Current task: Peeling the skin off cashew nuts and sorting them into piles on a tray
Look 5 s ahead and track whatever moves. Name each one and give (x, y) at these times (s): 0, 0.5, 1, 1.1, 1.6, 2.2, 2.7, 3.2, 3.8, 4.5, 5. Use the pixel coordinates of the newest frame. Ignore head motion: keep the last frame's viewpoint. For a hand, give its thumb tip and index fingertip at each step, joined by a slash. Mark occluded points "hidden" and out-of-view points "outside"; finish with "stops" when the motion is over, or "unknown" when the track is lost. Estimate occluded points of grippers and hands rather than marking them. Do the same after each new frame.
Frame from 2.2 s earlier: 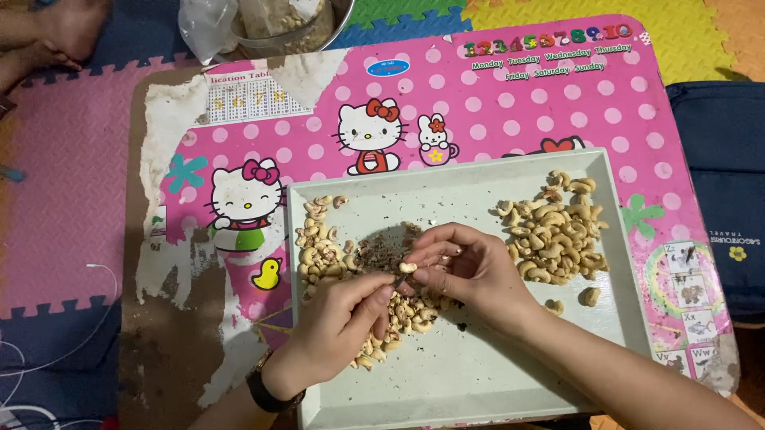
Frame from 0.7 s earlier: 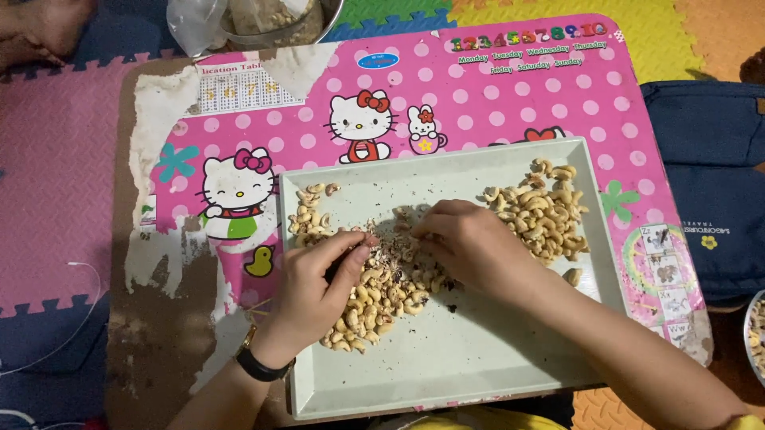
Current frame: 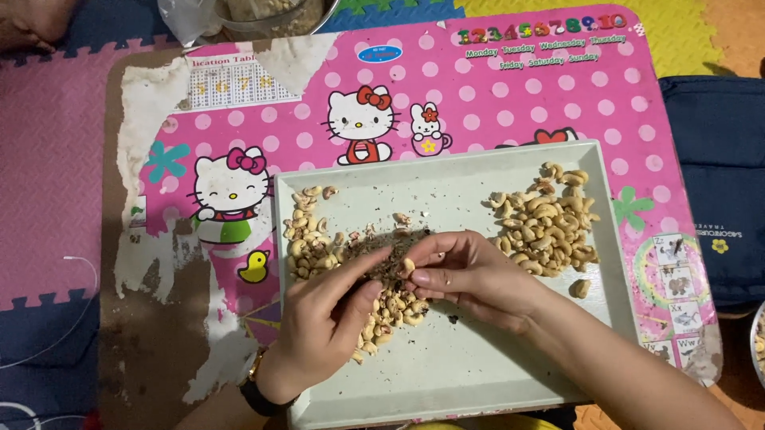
small dark peeling knife: (352, 295) (370, 297) (365, 300) (368, 299) (367, 299) (370, 307) (370, 307) (367, 308) (345, 277) (353, 286) (354, 278)
cashew nut: (408, 266) (392, 285) (390, 285) (390, 288) (394, 282) (396, 290) (396, 300) (396, 297) (393, 283) (396, 280) (395, 287)
left hand: (376, 286)/(384, 249) (388, 297)/(384, 275) (389, 299)/(387, 283) (387, 302)/(385, 285) (389, 300)/(387, 276) (390, 308)/(390, 291) (390, 313)/(384, 301) (389, 319)/(385, 308) (387, 291)/(392, 273) (388, 287)/(388, 277) (382, 297)/(384, 290)
right hand: (419, 282)/(408, 266) (401, 291)/(397, 285) (400, 290)/(400, 292) (397, 297)/(399, 297) (402, 289)/(408, 293) (400, 286)/(401, 292) (401, 298)/(404, 300) (406, 306)/(408, 305) (407, 292)/(401, 279) (403, 294)/(398, 268) (402, 307)/(391, 277)

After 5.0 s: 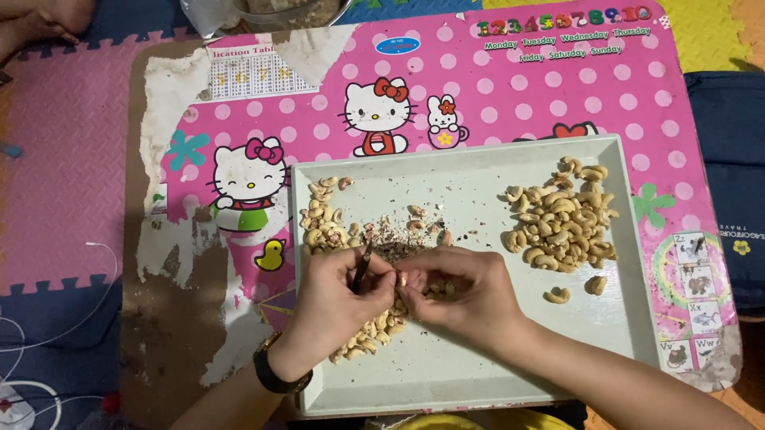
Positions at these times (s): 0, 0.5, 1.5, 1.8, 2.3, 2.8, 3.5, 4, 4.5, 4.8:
small dark peeling knife: (361, 269) (352, 270) (368, 282) (360, 281) (367, 281) (368, 274) (362, 284) (365, 278) (351, 267) (346, 275)
cashew nut: (402, 278) (402, 276) (402, 281) (404, 272) (403, 288) (406, 291) (406, 278) (403, 279) (411, 272) (420, 261)
left hand: (389, 288)/(391, 281) (395, 277)/(396, 259) (387, 284)/(389, 268) (394, 281)/(396, 268) (393, 297)/(398, 288) (392, 297)/(396, 292) (395, 296)/(396, 283) (394, 292)/(391, 278) (384, 275)/(384, 266) (374, 271)/(383, 250)
right hand: (409, 298)/(398, 268) (407, 293)/(402, 271) (414, 296)/(409, 289) (415, 282)/(408, 275) (412, 293)/(409, 285) (416, 293)/(415, 285) (418, 289)/(406, 273) (414, 290)/(401, 276) (422, 287)/(411, 270) (430, 278)/(418, 254)

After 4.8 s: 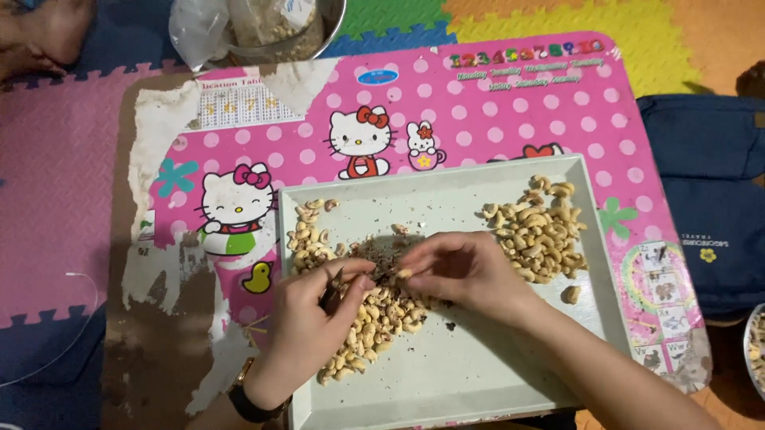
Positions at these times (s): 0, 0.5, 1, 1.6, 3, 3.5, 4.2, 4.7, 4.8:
small dark peeling knife: (332, 289) (318, 297) (320, 298) (329, 311) (344, 303) (344, 299) (338, 301) (330, 300) (337, 312)
cashew nut: (404, 274) (514, 237) hidden hidden hidden hidden hidden hidden hidden
cashew nut: hidden (423, 251) (418, 260) (387, 280) (376, 293) (373, 285) hidden hidden hidden
cashew nut: hidden hidden hidden hidden (397, 240) (397, 240) (393, 230) (387, 271) (386, 281)
left hand: (360, 285)/(368, 263) (363, 288)/(340, 313) (372, 291)/(366, 265) (378, 298)/(379, 280) (376, 312)/(372, 300) (366, 293)/(368, 282) (371, 290)/(375, 260) (369, 286)/(365, 272) (386, 298)/(380, 264)
right hand: (414, 289)/(402, 266) (527, 247)/(519, 227) (439, 275)/(418, 256) (406, 283)/(393, 276) (389, 307)/(383, 300) (383, 302)/(381, 295) (402, 241)/(393, 223) (401, 278)/(390, 263) (399, 294)/(393, 280)

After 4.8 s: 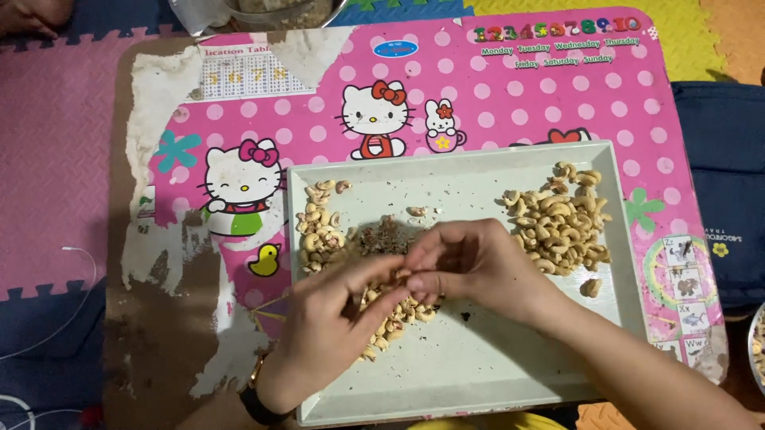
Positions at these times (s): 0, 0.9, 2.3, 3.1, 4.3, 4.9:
small dark peeling knife: (350, 306) (386, 321) (358, 303) (388, 296) (366, 300) (342, 269)
left hand: (402, 292)/(398, 256) (384, 292)/(392, 266) (391, 297)/(398, 280) (396, 294)/(390, 276) (395, 298)/(392, 289) (395, 286)/(397, 274)
right hand: (415, 288)/(408, 272) (402, 292)/(399, 288) (406, 293)/(402, 284) (403, 289)/(402, 283) (413, 301)/(409, 285) (423, 284)/(417, 270)

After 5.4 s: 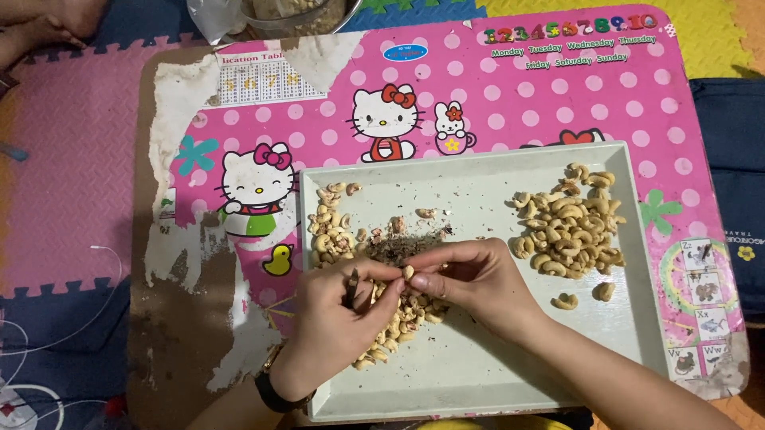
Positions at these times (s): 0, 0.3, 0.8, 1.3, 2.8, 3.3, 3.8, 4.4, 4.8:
small dark peeling knife: (351, 288) (351, 277) (354, 279) (344, 274) (347, 285) (362, 307) (361, 304) (359, 299) (357, 294)
cashew nut: (408, 272) (407, 269) (409, 276) (409, 267) (413, 273) (409, 286) (413, 272) (421, 265) (421, 266)
left hand: (398, 289)/(397, 281) (400, 284)/(399, 270) (398, 292)/(396, 284) (386, 284)/(395, 268) (397, 286)/(393, 276) (398, 287)/(399, 271) (406, 291)/(399, 245) (397, 283)/(415, 241) (389, 278)/(416, 246)
right hand: (418, 286)/(409, 266) (416, 285)/(407, 266) (414, 298)/(404, 268) (423, 272)/(405, 254) (425, 276)/(411, 261) (418, 286)/(411, 276) (426, 271)/(415, 261) (435, 263)/(423, 252) (434, 266)/(422, 255)

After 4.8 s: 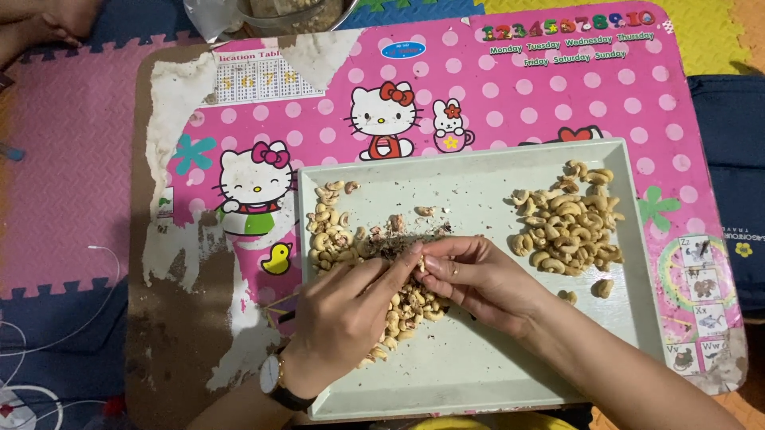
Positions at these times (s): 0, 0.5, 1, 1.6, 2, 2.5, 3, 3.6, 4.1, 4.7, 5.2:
small dark peeling knife: (356, 293) (348, 287) (388, 265) (386, 259) (365, 291) stops
cashew nut: (421, 264) (449, 238) hidden hidden hidden hidden hidden hidden hidden hidden hidden
cashew nut: hidden hidden hidden (446, 281) (414, 283) (405, 279) (408, 273) (424, 264) stops
left hand: (388, 277)/(416, 245) (383, 270)/(400, 236) (391, 270)/(392, 244) (379, 271)/(384, 235) (410, 299)/(395, 280) (399, 297)/(392, 289) (405, 289)/(402, 274) (400, 286)/(410, 238) (384, 276)/(416, 243) (397, 283)/(415, 236) (390, 279)/(413, 239)
right hand: (434, 264)/(422, 253) (460, 245)/(446, 233) (529, 280)/(514, 268) (477, 305)/(448, 281) (426, 294)/(417, 277) (415, 290)/(411, 279) (423, 279)/(412, 265) (436, 282)/(433, 252) (430, 286)/(427, 261) stops

